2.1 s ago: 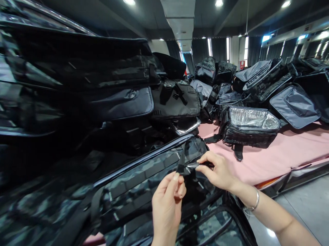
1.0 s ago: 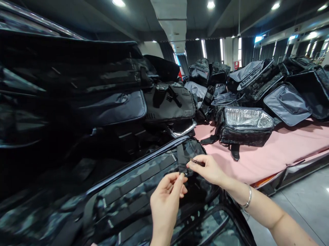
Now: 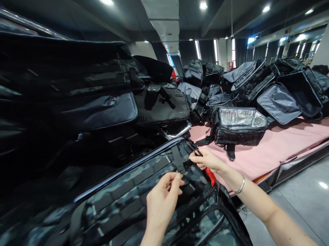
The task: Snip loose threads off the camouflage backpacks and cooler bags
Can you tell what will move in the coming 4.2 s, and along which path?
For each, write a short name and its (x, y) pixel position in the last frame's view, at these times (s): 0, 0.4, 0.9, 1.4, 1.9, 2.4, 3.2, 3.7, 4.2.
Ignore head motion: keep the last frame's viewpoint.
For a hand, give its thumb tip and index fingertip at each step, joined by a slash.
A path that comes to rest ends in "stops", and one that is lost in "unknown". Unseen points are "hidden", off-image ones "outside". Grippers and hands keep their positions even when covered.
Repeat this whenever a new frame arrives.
camouflage backpack: (144, 204) (144, 209) (143, 211) (168, 226) (169, 210) (192, 183) (174, 205) stops
black and red thread snips: (199, 153) (198, 154) (196, 154) (202, 156) (202, 145) (183, 107) (160, 241) outside outside
left hand: (181, 174)/(181, 178) (186, 172)/(187, 177) (184, 172)/(186, 176) (123, 210)/(130, 207) (103, 219)/(99, 207) (132, 223)/(132, 216) outside outside outside
right hand: (188, 161)/(197, 160) (186, 161)/(195, 160) (186, 162)/(196, 160) (193, 159)/(197, 158) (197, 148)/(200, 149) (180, 110)/(181, 111) outside/(157, 242) outside outside

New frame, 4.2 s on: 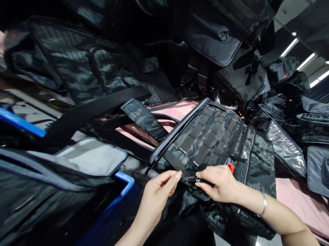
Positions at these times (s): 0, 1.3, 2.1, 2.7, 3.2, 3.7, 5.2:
camouflage backpack: (221, 157) (224, 159) (223, 165) (218, 164) (218, 164) (219, 163) (224, 164)
black and red thread snips: (198, 180) (209, 161) (197, 215) (174, 186) (176, 184) (176, 184) (182, 185)
left hand: (182, 172)/(177, 185) (151, 163)/(146, 170) (157, 184)/(155, 180) (143, 183)/(142, 190) (143, 183)/(142, 192) (144, 183)/(141, 193) (164, 175)/(164, 174)
right hand: (197, 187)/(196, 181) (204, 164)/(204, 161) (189, 227)/(192, 215) (173, 192)/(172, 181) (177, 189)/(175, 178) (175, 188)/(174, 178) (171, 183)/(168, 193)

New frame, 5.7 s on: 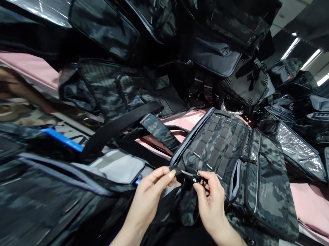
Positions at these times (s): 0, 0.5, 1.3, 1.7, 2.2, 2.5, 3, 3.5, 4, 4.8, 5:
camouflage backpack: (235, 167) (236, 168) (236, 168) (236, 168) (234, 165) (233, 164) (233, 163) (234, 163) (234, 162) (236, 160) (237, 159)
black and red thread snips: (197, 178) (193, 179) (195, 179) (209, 179) (223, 176) (224, 183) (214, 191) (213, 189) (222, 186) (216, 190) (216, 189)
left hand: (179, 172)/(172, 181) (179, 175)/(174, 183) (175, 177)/(174, 178) (174, 178)/(175, 177) (194, 181)/(196, 179) (200, 181)/(197, 184) (200, 180)/(200, 185) (201, 180)/(200, 185) (205, 177)/(200, 176) (196, 172)/(194, 177) (194, 171)/(194, 176)
right hand: (200, 185)/(198, 176) (194, 185)/(191, 178) (195, 185)/(192, 177) (208, 180)/(206, 177) (225, 180)/(222, 177) (221, 185)/(221, 178) (213, 197)/(214, 188) (211, 194)/(212, 185) (219, 189)/(220, 184) (212, 197)/(215, 186) (213, 195)/(214, 185)

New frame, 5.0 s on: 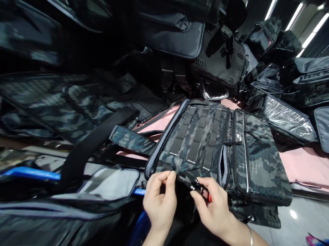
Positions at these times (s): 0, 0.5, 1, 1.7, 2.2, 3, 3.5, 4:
camouflage backpack: (218, 149) (220, 150) (222, 153) (223, 154) (223, 155) (223, 145) (221, 133) (221, 135)
black and red thread snips: (198, 187) (190, 184) (200, 184) (204, 186) (207, 184) (216, 177) (231, 152) (215, 178)
left hand: (172, 176)/(173, 181) (172, 177)/(173, 181) (111, 195)/(108, 214) (156, 176)/(157, 169) (117, 188)/(124, 179) (159, 168)/(156, 166) (198, 153)/(199, 154) (189, 177)/(188, 171)
right hand: (196, 194)/(196, 184) (191, 192)/(188, 184) (197, 191)/(198, 181) (200, 194)/(203, 180) (203, 193)/(206, 179) (212, 182)/(215, 168) (228, 154)/(229, 147) (212, 183)/(212, 177)

